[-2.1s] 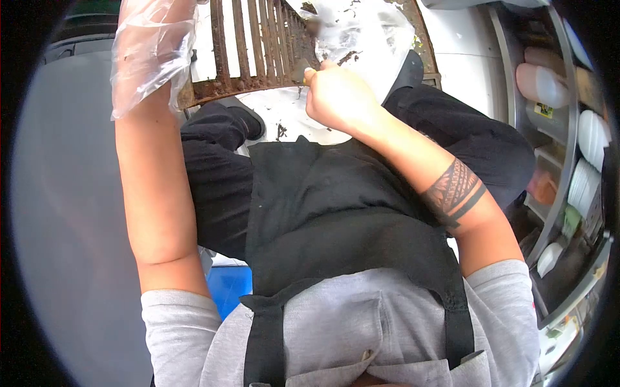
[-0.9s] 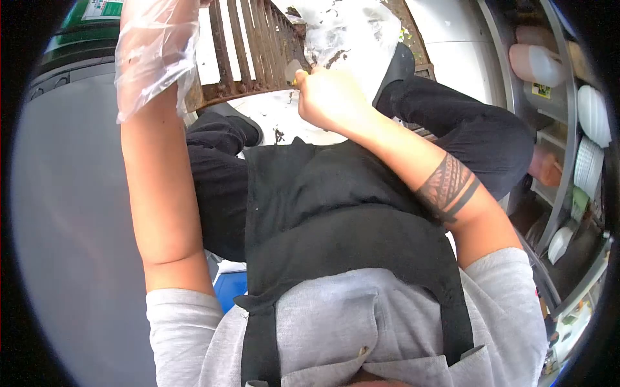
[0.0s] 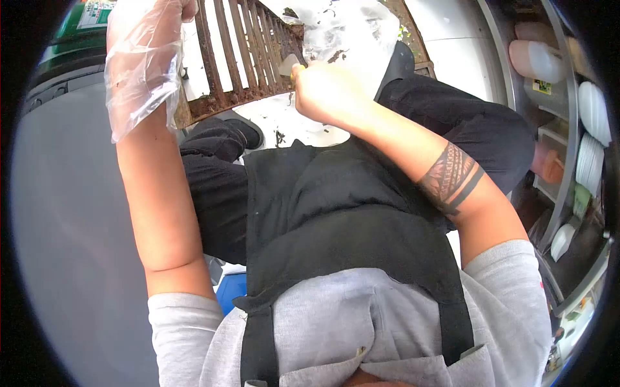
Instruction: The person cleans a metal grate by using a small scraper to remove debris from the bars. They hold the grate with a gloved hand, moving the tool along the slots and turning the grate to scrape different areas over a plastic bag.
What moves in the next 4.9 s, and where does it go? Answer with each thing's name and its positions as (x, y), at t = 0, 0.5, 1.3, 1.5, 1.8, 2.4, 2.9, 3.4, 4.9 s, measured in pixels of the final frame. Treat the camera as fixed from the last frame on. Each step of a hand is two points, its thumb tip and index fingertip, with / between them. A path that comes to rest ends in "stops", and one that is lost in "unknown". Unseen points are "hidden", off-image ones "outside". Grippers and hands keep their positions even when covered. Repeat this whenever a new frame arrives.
rusty metal grate: (244, 50) (248, 50) (237, 54) (227, 56) (218, 54) (217, 53) (216, 50) (219, 52) (225, 39)
small scraper with yellow handle: (293, 71) (275, 26) (306, 83) (300, 86) (273, 45) (269, 30) (269, 31) (272, 30) (273, 6)
left hand: (187, 0)/outside (192, 5)/outside (165, 19)/outside (157, 25)/outside (145, 32)/outside (151, 33)/outside (147, 35)/outside (156, 35)/outside (158, 26)/outside
right hand: (301, 75)/(303, 70) (289, 44)/(285, 35) (314, 87)/(311, 77) (307, 91)/(306, 82) (280, 53)/(282, 43) (268, 38)/(277, 24) (271, 38)/(275, 34) (271, 39)/(276, 30) (283, 10)/(279, 8)

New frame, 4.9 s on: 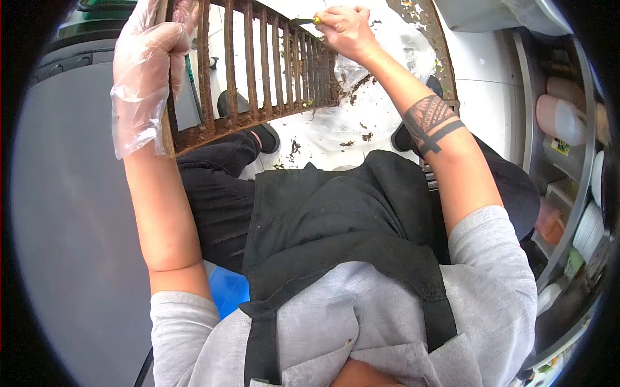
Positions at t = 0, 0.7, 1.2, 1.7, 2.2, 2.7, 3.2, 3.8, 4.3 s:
rusty metal grate: (260, 63) (236, 76) (230, 81) (241, 78) (242, 78) (237, 85) (244, 83) (264, 67) (245, 85)
small scraper with yellow handle: (315, 20) (311, 26) (312, 27) (306, 32) (308, 36) (301, 41) (307, 34) (302, 22) (350, 57)
left hand: (188, 38)/outside (177, 36)/outside (182, 34)/outside (189, 33)/outside (192, 30)/outside (192, 40)/outside (191, 30)/outside (188, 41)/outside (172, 39)/outside
right hand: (324, 27)/(321, 23) (319, 35)/(318, 27) (320, 32)/(319, 27) (319, 37)/(318, 29) (304, 50)/(308, 49) (294, 50)/(303, 44) (308, 40)/(310, 32) (300, 28)/(303, 23) (354, 67)/(356, 63)

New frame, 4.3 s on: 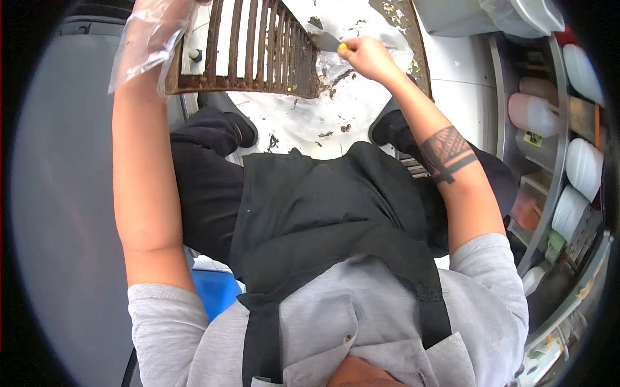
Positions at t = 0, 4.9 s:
small scraper with yellow handle: (339, 46) (309, 41)
right hand: (343, 55)/(344, 53) (307, 40)/(305, 39)

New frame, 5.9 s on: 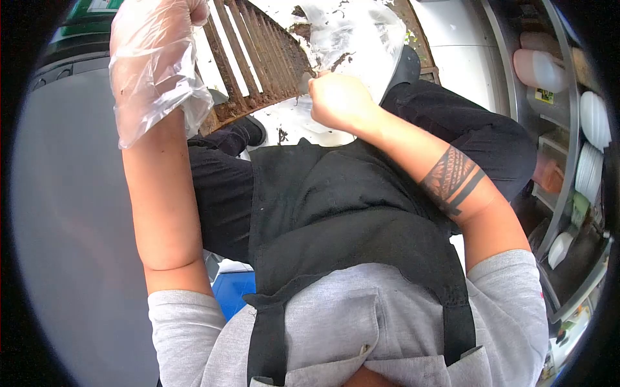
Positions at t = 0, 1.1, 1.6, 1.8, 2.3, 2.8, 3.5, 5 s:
rusty metal grate: (254, 56) (271, 47) (257, 43) (256, 47) (252, 45) (248, 49) (241, 49) (220, 48)
small scraper with yellow handle: (309, 84) (300, 56) (299, 62) (288, 39) (289, 37) (295, 30) (292, 32) (283, 40)
left hand: (197, 17)/outside outside (193, 3)/outside (195, 2)/outside (184, 11)/outside (176, 18)/outside (170, 27)/outside (162, 31)/outside
right hand: (323, 98)/(322, 95) (316, 76)/(316, 71) (311, 74)/(315, 69) (304, 58)/(307, 54) (302, 55)/(305, 50) (300, 45)/(299, 38) (295, 39)/(297, 41) (282, 47)/(290, 34)

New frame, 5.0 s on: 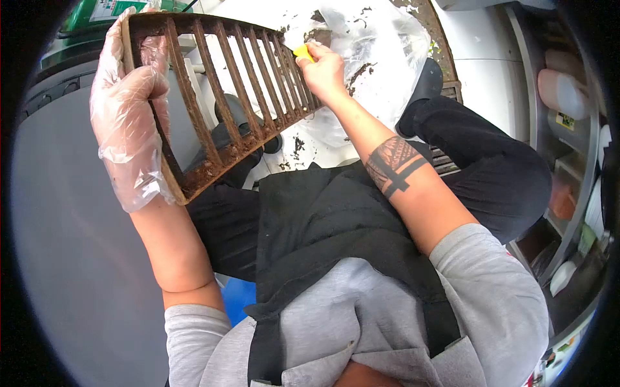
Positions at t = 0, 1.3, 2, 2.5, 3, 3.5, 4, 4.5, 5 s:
rusty metal grate: (225, 85) (240, 77) (248, 70) (234, 82) (232, 91) (240, 92) (238, 89) (240, 81) (249, 91)
small scraper with yellow handle: (300, 51) (300, 38) (304, 28) (297, 21) (324, 46) (294, 53) (291, 42) (295, 37) (344, 78)
left hand: (155, 73)/(140, 9) (153, 71)/(142, 11) (153, 68)/outside (156, 69)/(137, 2) (156, 69)/(131, 3) (166, 64)/outside (163, 73)/outside (152, 72)/(140, 4) (151, 79)/(125, 7)
right hand: (299, 59)/(308, 44) (298, 41)/(302, 30) (308, 30)/(306, 25) (306, 24)/(303, 21) (324, 53)/(325, 52) (294, 47)/(293, 52) (293, 47)/(296, 43) (300, 42)/(298, 31) (354, 90)/(341, 73)

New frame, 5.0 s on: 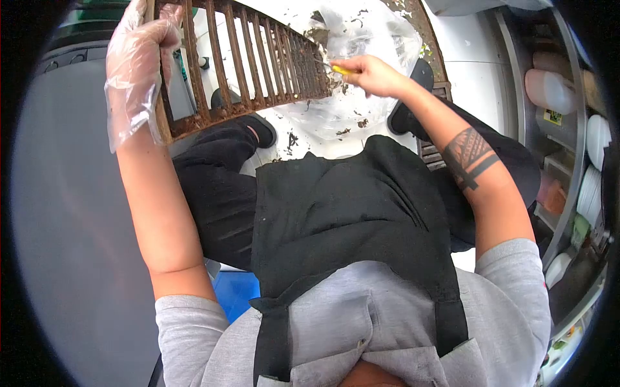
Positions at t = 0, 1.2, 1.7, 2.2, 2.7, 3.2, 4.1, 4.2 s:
rusty metal grate: (250, 58) (255, 69) (253, 61) (249, 65) (250, 65) (262, 70) (284, 67) (282, 64)
small scraper with yellow handle: (335, 68) (313, 66) (321, 105) (314, 73) (304, 35) (334, 87) (322, 90) (322, 87)
left hand: (171, 37)/outside (158, 34)/(158, 37) (172, 46)/outside (166, 40)/(161, 6) (169, 42)/(167, 2) (210, 10)/outside (228, 5)/outside (232, 2)/outside
right hand: (345, 79)/(333, 64) (316, 71)/(315, 63) (323, 104)/(320, 97) (314, 73)/(315, 69) (309, 45)/(308, 41) (341, 94)/(340, 82) (326, 104)/(330, 99) (327, 98)/(330, 95)

